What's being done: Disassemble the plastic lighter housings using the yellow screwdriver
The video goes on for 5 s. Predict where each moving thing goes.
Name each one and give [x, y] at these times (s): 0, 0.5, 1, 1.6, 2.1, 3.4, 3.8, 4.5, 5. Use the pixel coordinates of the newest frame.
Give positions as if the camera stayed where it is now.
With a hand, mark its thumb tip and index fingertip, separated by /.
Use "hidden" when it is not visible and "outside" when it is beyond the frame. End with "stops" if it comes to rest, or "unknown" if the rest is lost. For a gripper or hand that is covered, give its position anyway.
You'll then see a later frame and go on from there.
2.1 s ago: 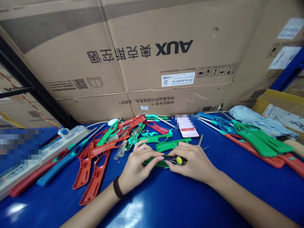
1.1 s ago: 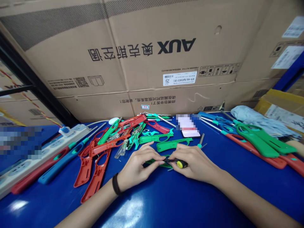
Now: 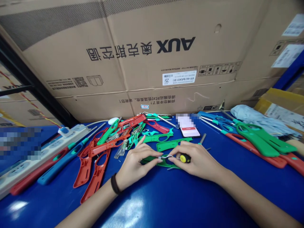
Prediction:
yellow and black screwdriver: [185, 158] [185, 159] [183, 160] [184, 159] [179, 171] [178, 167] [179, 165] [188, 160] [194, 154]
green lighter housing with wires: [159, 162] [159, 162] [158, 160] [158, 160] [156, 161] [152, 162] [154, 163] [157, 161] [156, 159]
metal lighter nozzle with teal collar: [200, 144] [200, 145] [205, 149] [209, 156] [208, 159] [208, 161] [209, 161] [207, 156] [202, 157]
left hand: [161, 161]/[164, 156] [162, 159]/[164, 155] [159, 160]/[163, 156] [159, 157]/[162, 155] [159, 158]/[164, 158] [160, 171]/[162, 157] [160, 169]/[162, 161] [158, 167]/[166, 161] [157, 166]/[165, 163]
right hand: [172, 159]/[170, 158] [171, 160]/[167, 156] [170, 160]/[167, 157] [171, 156]/[170, 156] [169, 162]/[167, 167] [168, 161]/[165, 164] [170, 162]/[166, 163] [177, 161]/[172, 163] [184, 161]/[181, 156]

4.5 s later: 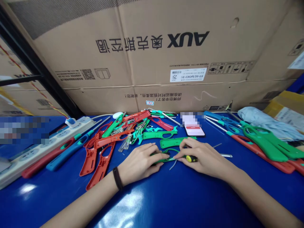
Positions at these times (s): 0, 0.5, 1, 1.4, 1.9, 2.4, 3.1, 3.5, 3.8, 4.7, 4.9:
yellow and black screwdriver: [191, 158] [198, 153] [202, 152] [201, 152] [201, 153] [199, 154] [197, 156] [196, 158] [196, 157] [193, 158] [193, 159]
metal lighter nozzle with teal collar: [211, 156] [206, 157] [206, 158] [208, 158] [207, 159] [205, 159] [202, 160] [199, 161] stops
left hand: [162, 163]/[169, 157] [161, 162]/[168, 160] [173, 161]/[175, 159] [177, 166]/[181, 163] [173, 156]/[177, 155] [174, 158]/[178, 157] [172, 160]/[177, 159] [170, 169]/[175, 159] [173, 160]/[176, 159] [173, 159]/[174, 158] [174, 159]/[174, 157]
right hand: [180, 158]/[175, 160] [187, 159]/[184, 154] [193, 159]/[191, 156] [192, 159]/[191, 156] [190, 161]/[188, 159] [188, 159]/[186, 158] [185, 160]/[183, 159] [183, 160]/[181, 162] [183, 159]/[180, 161] stops

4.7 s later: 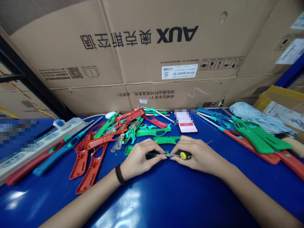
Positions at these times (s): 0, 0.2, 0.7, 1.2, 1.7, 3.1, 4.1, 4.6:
yellow and black screwdriver: [186, 155] [185, 156] [185, 154] [184, 151] [183, 151] [184, 151] [186, 149] [187, 149]
metal lighter nozzle with teal collar: [190, 156] [190, 157] [189, 155] [189, 153] [188, 152] [187, 152] [189, 151] [190, 150]
left hand: [166, 157]/[167, 156] [166, 157]/[167, 155] [165, 157]/[167, 154] [165, 159]/[167, 148] [162, 153]/[162, 155] [162, 153]/[160, 154] [163, 153]/[166, 147] [162, 152]/[167, 147]
right hand: [174, 158]/[173, 158] [173, 157]/[171, 157] [173, 156]/[170, 155] [172, 153]/[169, 150] [171, 153]/[169, 152] [171, 153]/[168, 151] [173, 151]/[169, 149] [174, 151]/[170, 148]

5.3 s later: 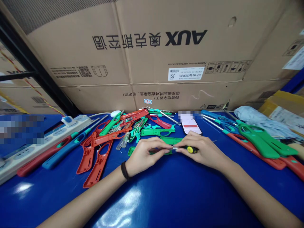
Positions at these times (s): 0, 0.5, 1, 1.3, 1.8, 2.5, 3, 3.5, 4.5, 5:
yellow and black screwdriver: [192, 149] [194, 149] [188, 152] [189, 151] [189, 151] [190, 153] [191, 155] [190, 157] [189, 156] [187, 166]
green lighter housing with wires: [155, 151] [154, 151] [155, 152] [154, 152] [153, 152] [157, 155] [158, 156] [158, 158] stops
metal lighter nozzle with teal collar: [195, 151] [196, 150] [192, 152] [193, 151] [193, 151] [194, 153] [195, 155] [193, 157] [192, 158] [190, 159]
left hand: [169, 151]/[174, 149] [165, 150]/[175, 148] [167, 152]/[174, 143] [161, 166]/[163, 145] [160, 163]/[161, 151] [160, 158]/[167, 158] [165, 160]/[168, 158] [169, 162]/[170, 158] [164, 161]/[166, 159] [164, 161]/[165, 159]
right hand: [179, 150]/[175, 148] [181, 148]/[175, 146] [176, 151]/[172, 150] [176, 150]/[173, 149] [176, 151]/[173, 149] [177, 155]/[173, 152] [178, 156]/[174, 154] [176, 159]/[173, 157] [177, 159]/[177, 159] [183, 161]/[175, 163]

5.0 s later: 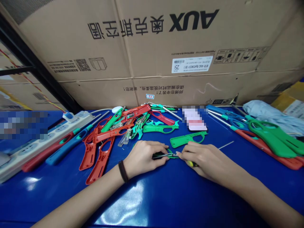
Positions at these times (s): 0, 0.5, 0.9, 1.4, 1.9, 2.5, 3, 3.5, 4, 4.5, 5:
yellow and black screwdriver: [191, 163] [189, 164] [186, 167] [194, 158] [197, 149] [191, 139] [195, 147] [195, 149] [194, 149] [194, 150] [192, 153]
metal lighter nozzle with teal collar: [195, 156] [196, 157] [196, 157] [202, 155] [200, 155] [203, 151] [198, 151] [199, 152] stops
left hand: [167, 158]/[168, 156] [168, 159]/[168, 157] [168, 159]/[169, 158] [168, 159]/[169, 156] [169, 159]/[170, 156] [169, 159]/[169, 156] [168, 159]/[169, 157] [173, 156]/[175, 151] [172, 154]/[174, 154] [173, 157]/[173, 152] [167, 155]/[170, 151]
right hand: [187, 159]/[179, 161] [193, 159]/[182, 164] [186, 165]/[179, 164] [184, 154]/[178, 153] [183, 153]/[183, 157] [182, 151]/[186, 160] [182, 155]/[179, 150] [181, 155]/[178, 151] [180, 154]/[177, 152] stops

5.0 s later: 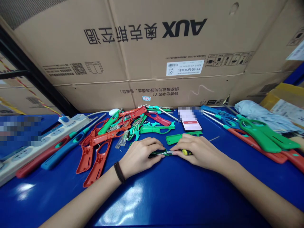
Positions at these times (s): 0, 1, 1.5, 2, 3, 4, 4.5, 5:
yellow and black screwdriver: [187, 152] [187, 157] [191, 146] [186, 143] [182, 139] [184, 141] [183, 139] [183, 142]
metal lighter nozzle with teal collar: [191, 152] [191, 153] [197, 158] [195, 161] [192, 151] [189, 147] stops
left hand: [163, 155]/[167, 151] [164, 156]/[167, 152] [166, 156]/[168, 153] [167, 158]/[169, 153] [167, 151]/[170, 151] [164, 148]/[167, 146] [164, 152]/[166, 145] [163, 148]/[165, 149]
right hand: [175, 153]/[171, 152] [181, 153]/[171, 153] [180, 153]/[173, 152] [178, 157]/[169, 152] [173, 148]/[170, 142] [172, 150]/[172, 150] [173, 149]/[173, 146] [172, 147]/[169, 145]

